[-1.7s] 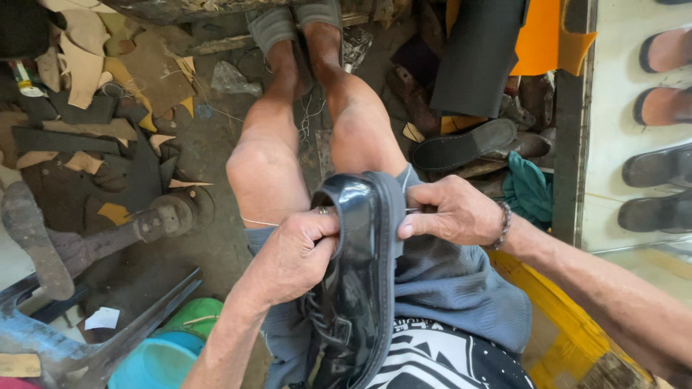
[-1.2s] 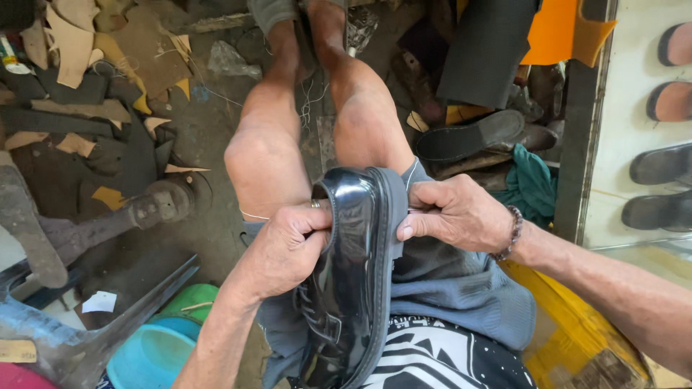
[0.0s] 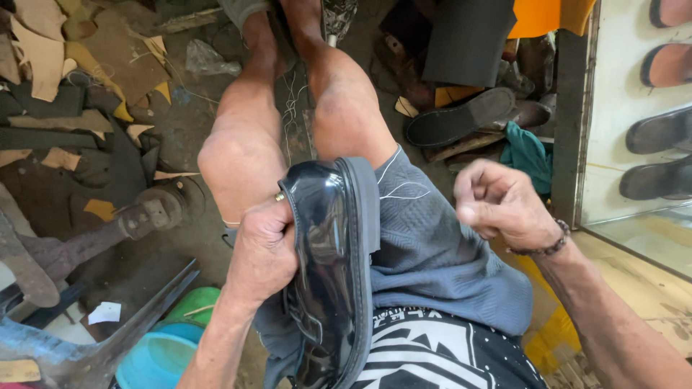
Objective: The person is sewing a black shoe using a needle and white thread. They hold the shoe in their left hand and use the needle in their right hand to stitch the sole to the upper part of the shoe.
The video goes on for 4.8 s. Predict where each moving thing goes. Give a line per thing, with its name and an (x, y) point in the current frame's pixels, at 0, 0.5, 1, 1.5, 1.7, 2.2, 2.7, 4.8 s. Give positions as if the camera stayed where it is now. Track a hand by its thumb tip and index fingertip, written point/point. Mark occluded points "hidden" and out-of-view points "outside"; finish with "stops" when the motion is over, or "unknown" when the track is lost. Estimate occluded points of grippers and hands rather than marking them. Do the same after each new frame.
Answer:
black leather shoe: (330, 270) (326, 272) (327, 270) (328, 270) (325, 269) (321, 268) (308, 261) (316, 200)
wooden-handled needle awl: hidden hidden (417, 204) hidden hidden hidden (373, 209) hidden
white thread: (402, 190) (386, 187) (386, 179) (399, 162) (430, 167) (395, 179) (218, 233) (380, 177)
left hand: (314, 212)/(323, 218) (300, 210)/(313, 219) (279, 219)/(288, 209) (224, 218)/(251, 239) (214, 200)/(234, 220) (242, 180)/(240, 213) (112, 221)/(118, 254) (312, 224)/(312, 206)
right hand: (455, 214)/(460, 200) (411, 203)/(392, 181) (404, 180)/(406, 173) (426, 149)/(429, 149) (513, 166)/(518, 171) (463, 194)/(481, 169) (332, 231)/(361, 185) outside

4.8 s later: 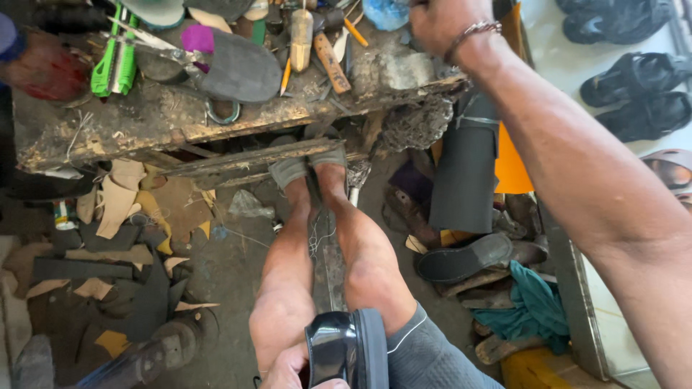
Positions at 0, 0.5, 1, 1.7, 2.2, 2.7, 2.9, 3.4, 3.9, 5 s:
black leather shoe: (346, 352) (348, 355) outside outside outside outside outside outside outside (335, 384)
wooden-handled needle awl: hidden (426, 10) (458, 383) (448, 380) (447, 380) (426, 364) (419, 364) (421, 356) (399, 359) (394, 354)
left hand: (343, 380)/(342, 359) (346, 379)/(349, 366) (346, 374)/(354, 344) (346, 374)/(350, 341) (347, 378)/(349, 340) (349, 378)/(352, 342) (346, 375)/(347, 340) (344, 370)/(344, 324) (342, 368)/(349, 324) (340, 361)/(353, 331)
right hand: (421, 8)/(424, 23) (435, 25)/(426, 27) outside/(452, 372) outside/(440, 375) outside/(437, 374) (452, 382)/(423, 359) (444, 381)/(412, 353) (439, 377)/(404, 348) (429, 379)/(393, 351) (416, 366)/(388, 353)

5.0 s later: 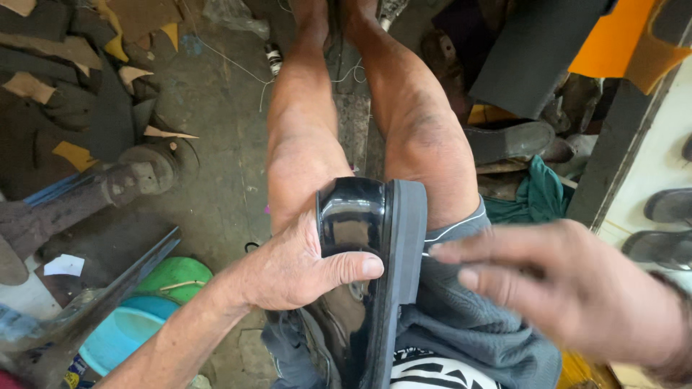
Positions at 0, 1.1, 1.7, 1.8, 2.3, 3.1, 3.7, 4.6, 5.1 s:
black leather shoe: (365, 283) (379, 311) (385, 344) (380, 340) (379, 335) (391, 337) (392, 324) (376, 319) (389, 335)
wooden-handled needle awl: (443, 255) (488, 260) (498, 262) (492, 268) (469, 256) (479, 274) (479, 252) (490, 258) (496, 262)
white thread: (454, 227) (454, 227) (472, 221) (466, 220) (274, 230) (278, 244) (369, 260) (459, 248) (469, 244)
left hand: (379, 259)/(396, 219) (359, 293)/(342, 294) (349, 278)/(356, 284) (356, 268)/(381, 269) (364, 257)/(397, 252) (390, 287)/(409, 295) (411, 296)/(420, 237) (360, 250)/(379, 260) (334, 270)/(334, 282)
right hand: (473, 277)/(434, 252) (471, 277)/(460, 245) (478, 273)/(460, 246) (467, 287)/(454, 256) (438, 287)/(456, 285) (450, 292)/(471, 288) (450, 271)/(482, 264) (516, 285)/(525, 262) (507, 240)/(500, 246)

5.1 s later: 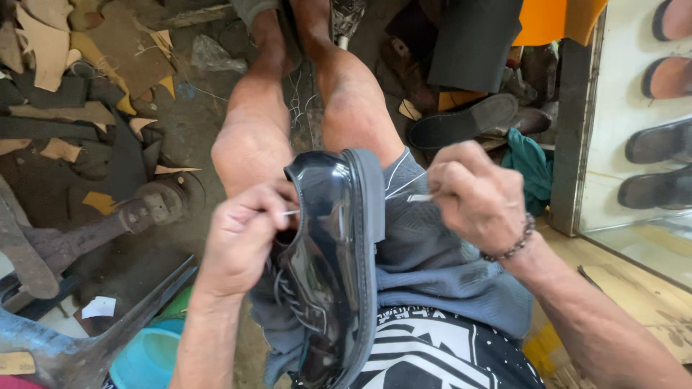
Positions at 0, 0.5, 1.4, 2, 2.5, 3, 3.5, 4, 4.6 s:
black leather shoe: (333, 266) (322, 264) (312, 259) (318, 253) (317, 253) (311, 255) (310, 253) (310, 256) (306, 248)
wooden-handled needle awl: (426, 197) (409, 199) (375, 203) (374, 206) (480, 167) (417, 237) (416, 237) (420, 222) (407, 212)
white thread: (400, 186) (429, 165) (229, 223) (223, 244) (392, 181) stops
left hand: (275, 215)/(277, 226) (202, 177)/(222, 196) (129, 196)/(139, 230) (141, 225)/(143, 248) (282, 217)/(283, 189) (298, 214)/(289, 214) (298, 213)/(295, 212) (320, 232)/(329, 197) (314, 224)/(327, 197)
right hand: (432, 176)/(423, 181) (507, 152)/(505, 154) (335, 237)/(376, 207) (334, 233)/(389, 212) (466, 169)/(475, 143) (416, 254)/(405, 229) (415, 251)/(404, 232) (427, 236)/(409, 220) (414, 217)/(396, 219)

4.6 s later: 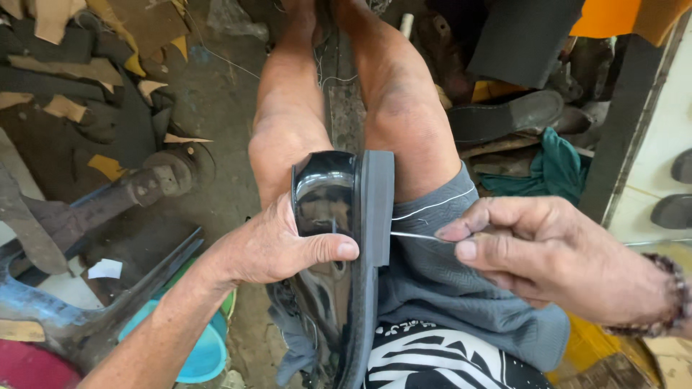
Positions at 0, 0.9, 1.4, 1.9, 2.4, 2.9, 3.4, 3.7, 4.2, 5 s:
black leather shoe: (339, 270) (339, 263) (336, 260) (349, 255) (359, 263) (360, 252) (362, 231) (357, 211) stops
wooden-handled needle awl: (454, 240) (456, 247) (434, 241) (423, 237) (427, 237) (556, 237) outside outside hidden hidden
left hand: (352, 247)/(364, 212) (351, 242)/(368, 192) (352, 242)/(367, 194) (368, 238)/(386, 208) (384, 248)/(392, 211) (380, 236)/(388, 194) (385, 246)/(400, 209) (371, 238)/(388, 203) (365, 240)/(385, 213) (371, 242)/(389, 210)
right hand: (463, 248)/(440, 245) (448, 248)/(433, 250) (445, 249)/(430, 244) (406, 266)/(431, 243) (402, 264)/(438, 244) (566, 152)/(577, 192) outside outside outside outside

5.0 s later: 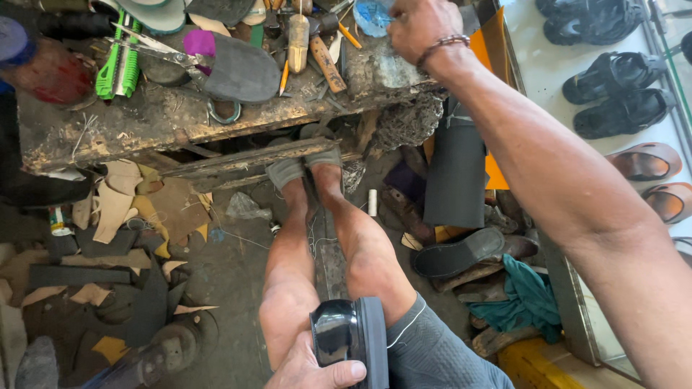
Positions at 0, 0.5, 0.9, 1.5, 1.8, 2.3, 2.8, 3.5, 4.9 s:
black leather shoe: (349, 345) (348, 349) outside outside outside outside outside (335, 388) outside
wooden-handled needle awl: hidden (399, 9) (425, 236) (442, 377) (438, 373) (406, 363) (410, 358) (398, 357) (388, 356)
left hand: (361, 367)/(373, 340) (363, 366)/(374, 339) (353, 370)/(356, 341) (350, 373)/(354, 342) (353, 372)/(358, 341) (349, 373)/(355, 344) (343, 369)/(350, 328) (342, 364)/(351, 325) (338, 363)/(347, 326)
right hand: (396, 23)/(388, 14) (399, 20)/(404, 19) (446, 255)/(437, 237) outside/(429, 372) outside/(423, 370) (434, 383)/(399, 353) (419, 379)/(389, 355) (415, 371)/(389, 356) (394, 372)/(369, 349)

